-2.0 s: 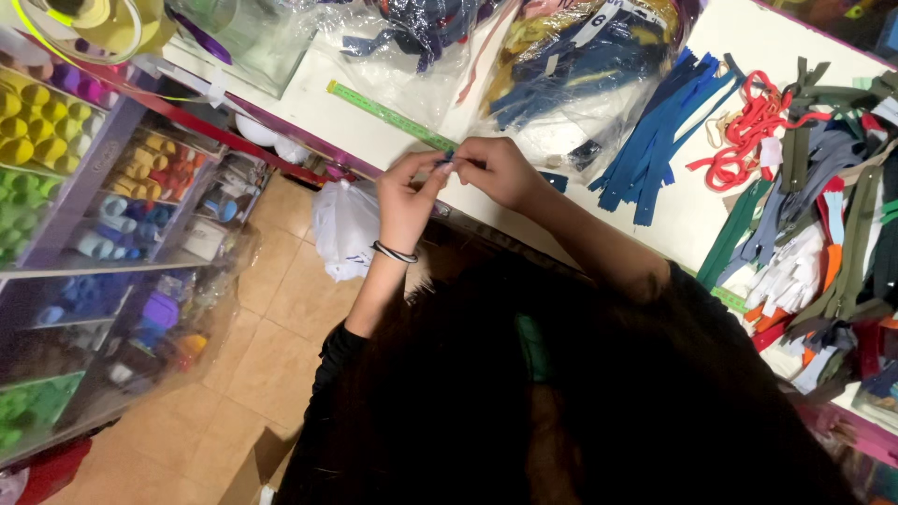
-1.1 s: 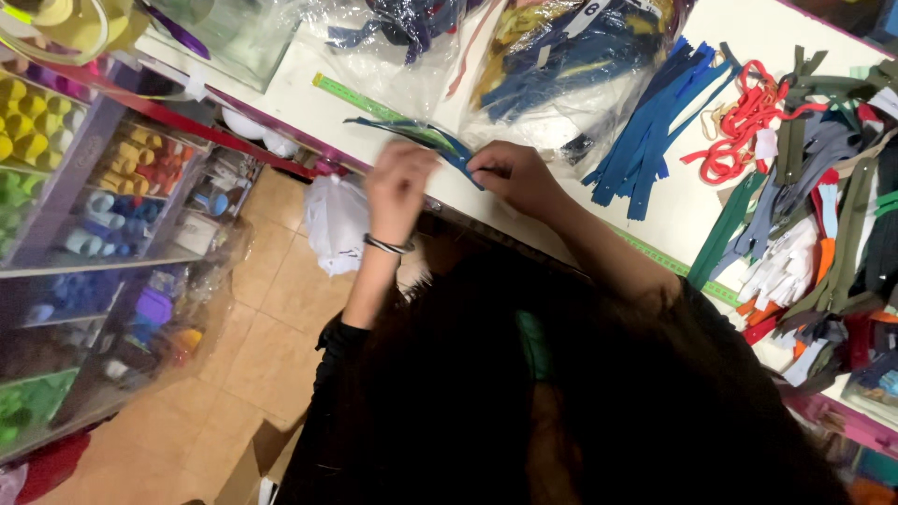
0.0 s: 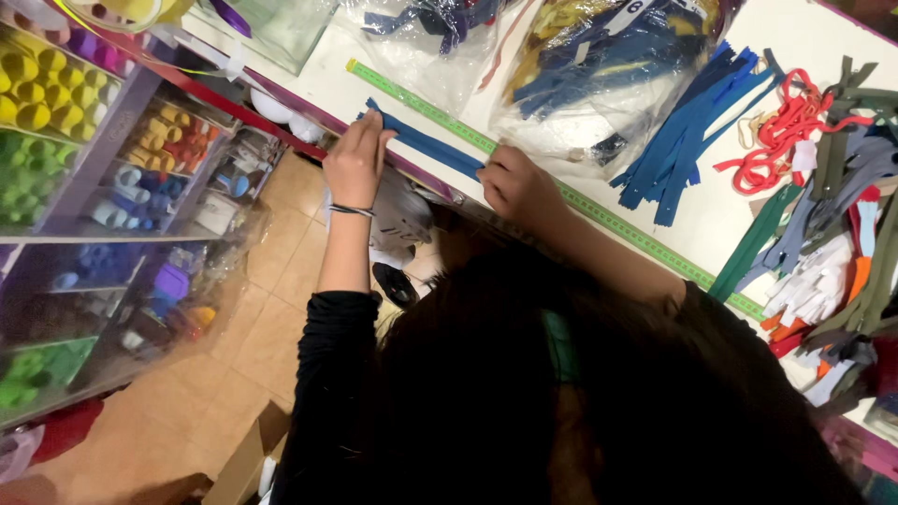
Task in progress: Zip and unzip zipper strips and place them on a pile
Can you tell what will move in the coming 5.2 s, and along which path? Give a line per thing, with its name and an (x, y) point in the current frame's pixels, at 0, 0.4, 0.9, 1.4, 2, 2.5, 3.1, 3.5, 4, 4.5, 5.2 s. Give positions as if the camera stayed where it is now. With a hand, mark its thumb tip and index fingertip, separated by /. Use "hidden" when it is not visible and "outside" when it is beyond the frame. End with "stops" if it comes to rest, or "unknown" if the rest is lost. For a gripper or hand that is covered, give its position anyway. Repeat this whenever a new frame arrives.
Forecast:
teal-blue zipper: (425, 143) (400, 111) (401, 108) (426, 135) (549, 129) (609, 93) hidden hidden hidden hidden hidden
teal-blue zipper: hidden hidden hidden hidden hidden hidden (696, 202) (724, 179) (538, 179) (494, 161) (449, 180)
left hand: (393, 129)/(381, 122) (371, 103)/(348, 74) (359, 99)/(348, 73) (403, 144)/(391, 121) (509, 171)/(510, 159) (564, 128)/(560, 119) (581, 139)/(563, 119) (585, 147)/(577, 119) (532, 153)/(534, 137) (434, 159)/(434, 153) (427, 165)/(432, 156)
right hand: (484, 179)/(489, 179) (450, 177)/(448, 146) (456, 169)/(454, 143) (467, 165)/(468, 151) (584, 152)/(587, 150) (650, 152)/(654, 133) (687, 164)/(709, 177) (725, 128)/(751, 142) (547, 197)/(545, 192) (508, 177)/(501, 158) (479, 194)/(468, 190)

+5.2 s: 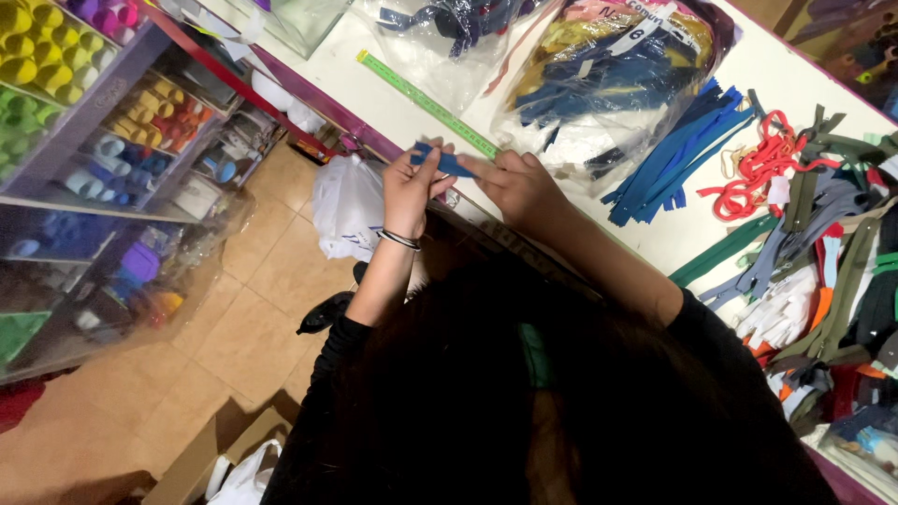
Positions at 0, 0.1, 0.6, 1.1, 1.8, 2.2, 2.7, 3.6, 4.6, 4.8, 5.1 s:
teal-blue zipper: (455, 166) (459, 164) (490, 157) (446, 150) (454, 125) (456, 137) (448, 143) (438, 133) (425, 112) (428, 118) (450, 137)
left hand: (434, 150)/(439, 143) (436, 153)/(440, 140) (489, 156)/(499, 156) (385, 125)/(386, 125) (491, 167)/(487, 158) (469, 150)/(469, 150) (396, 104)/(392, 105) (397, 111)/(392, 103) (367, 73)/(368, 74) (367, 89)/(375, 80) (391, 111)/(388, 114)
right hand: (484, 180)/(473, 176) (481, 185)/(480, 180) (491, 175)/(492, 187) (505, 177)/(512, 186) (501, 178)/(505, 169) (502, 185)/(506, 176) (505, 178)/(504, 173) (491, 193)/(490, 177) (481, 175)/(476, 152) (484, 167)/(486, 167) (514, 183)/(526, 180)

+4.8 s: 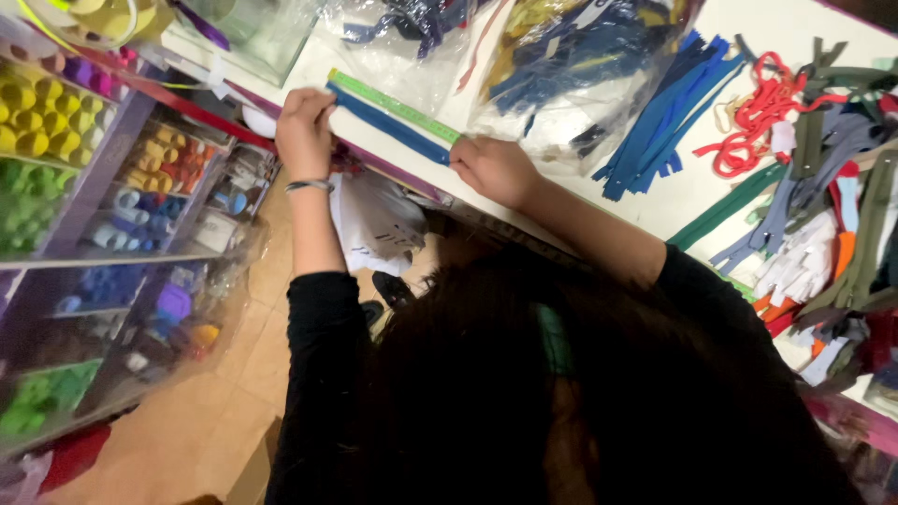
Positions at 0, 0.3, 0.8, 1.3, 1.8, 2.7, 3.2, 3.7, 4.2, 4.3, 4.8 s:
teal-blue zipper: (390, 125) (412, 140) (520, 128) (581, 91) hidden hidden hidden hidden hidden hidden hidden
teal-blue zipper: hidden hidden hidden hidden (632, 168) (632, 157) (549, 163) (472, 150) (529, 176) (535, 174) (421, 137)
left hand: (329, 106)/(334, 96) (352, 125)/(350, 127) (457, 136)/(455, 129) (542, 147)/(555, 101) (548, 199)/(570, 183) (605, 184)/(618, 140) (484, 150)/(488, 132) (425, 163)/(424, 142) (434, 175)/(433, 165) (432, 173)/(430, 168) (432, 146)/(421, 128)
right hand: (454, 164)/(456, 163) (485, 175)/(496, 170) (570, 157)/(570, 151) (556, 151)/(550, 145) (625, 188)/(612, 171) (658, 130)/(665, 122) (661, 159)/(596, 145) (484, 198)/(493, 184) (444, 176)/(449, 184) (451, 178)/(461, 181) (471, 169)/(473, 167)

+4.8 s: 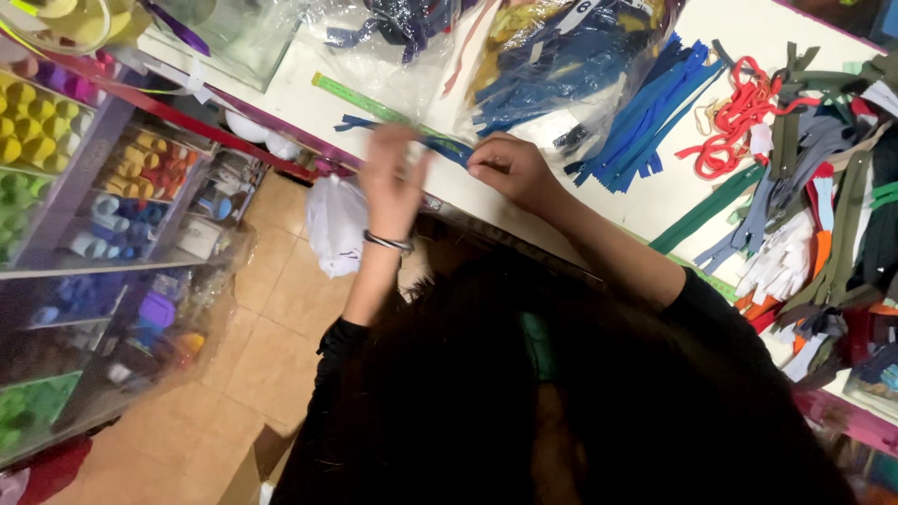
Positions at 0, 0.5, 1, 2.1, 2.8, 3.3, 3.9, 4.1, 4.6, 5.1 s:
teal-blue zipper: (418, 137) (406, 138) (406, 152) (378, 119) (503, 151) (562, 112) hidden hidden hidden hidden
teal-blue zipper: hidden hidden hidden hidden hidden hidden (650, 134) (655, 129) (580, 155) (496, 172)
left hand: (430, 147)/(419, 129) (446, 160)/(449, 162) (352, 132)/(356, 130) (342, 113)/(320, 85) (442, 164)/(436, 167) (537, 143)/(528, 147) (583, 143)/(608, 117) (573, 134)/(600, 99) (529, 187)/(541, 148) (410, 156)/(423, 151)
right hand: (469, 170)/(470, 168) (478, 181)/(485, 177) (479, 184)/(469, 182) (441, 172)/(434, 146) (547, 163)/(560, 180) (597, 133)/(604, 146) (648, 105)/(661, 118) (666, 86)/(671, 103) (588, 164)/(580, 147) (503, 203)/(502, 203)

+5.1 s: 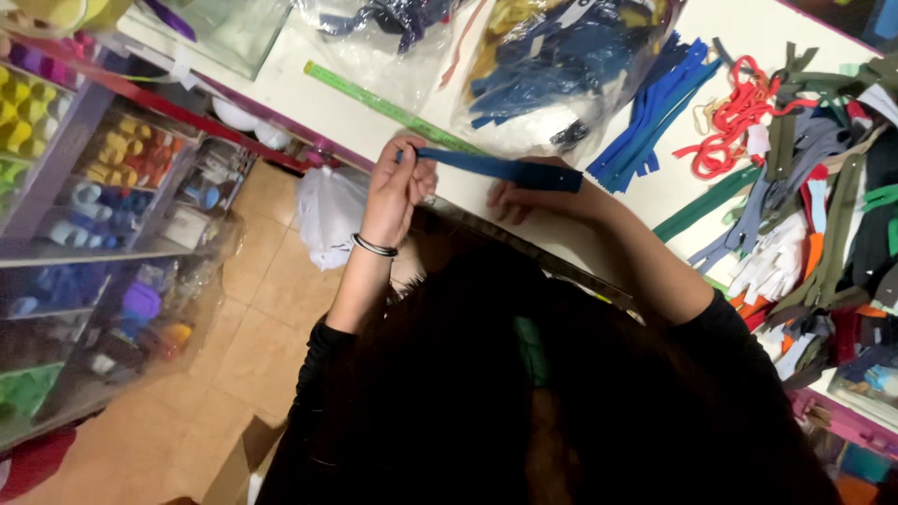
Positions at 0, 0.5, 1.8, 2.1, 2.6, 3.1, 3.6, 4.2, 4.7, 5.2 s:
teal-blue zipper: (494, 167) (478, 162) (437, 143) (430, 126) (432, 157) (374, 146) (368, 146) (368, 116) (364, 110) (428, 133)
left hand: (406, 149)/(419, 144) (426, 165)/(440, 145) (396, 117)/(354, 91) (475, 172)/(475, 164) (391, 140)/(393, 140) (312, 126)/(310, 122) (316, 120)/(319, 115) (342, 101)/(315, 77) (315, 97)/(309, 77) (388, 138)/(381, 146)
right hand: (501, 199)/(501, 199) (495, 189)/(503, 205) (497, 170)/(494, 177) (486, 182)/(484, 171) (491, 193)/(495, 184) (461, 189)/(443, 182) (437, 217)/(423, 185) (422, 211)/(426, 162) (420, 175)/(427, 150) (478, 187)/(481, 178)

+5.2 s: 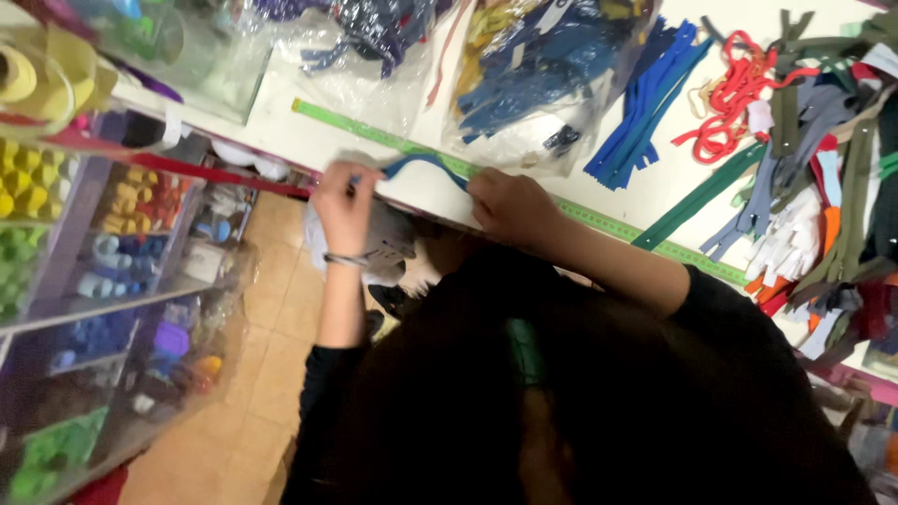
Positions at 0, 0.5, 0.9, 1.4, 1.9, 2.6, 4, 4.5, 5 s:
teal-blue zipper: (421, 156) (520, 112) (531, 97) hidden hidden hidden hidden hidden hidden
long turquoise-blue zipper: (659, 107) (659, 107) (659, 107) (655, 133) (658, 133) (687, 96) (477, 163) (421, 180) (406, 170)
left hand: (381, 169)/(376, 177) (506, 140)/(497, 137) (495, 134)/(483, 142) (528, 160)/(516, 158) (523, 167)/(514, 162) (549, 184)/(543, 174) (433, 177)/(425, 156) (361, 171)/(342, 157) (338, 161)/(336, 163)
right hand: (476, 203)/(478, 194) (528, 151)/(525, 128) (627, 108)/(625, 111) (636, 115)/(652, 120) (650, 93)/(669, 113) (705, 59)/(731, 45) (536, 157)/(540, 150) (505, 197)/(513, 197) (491, 192)/(491, 193)

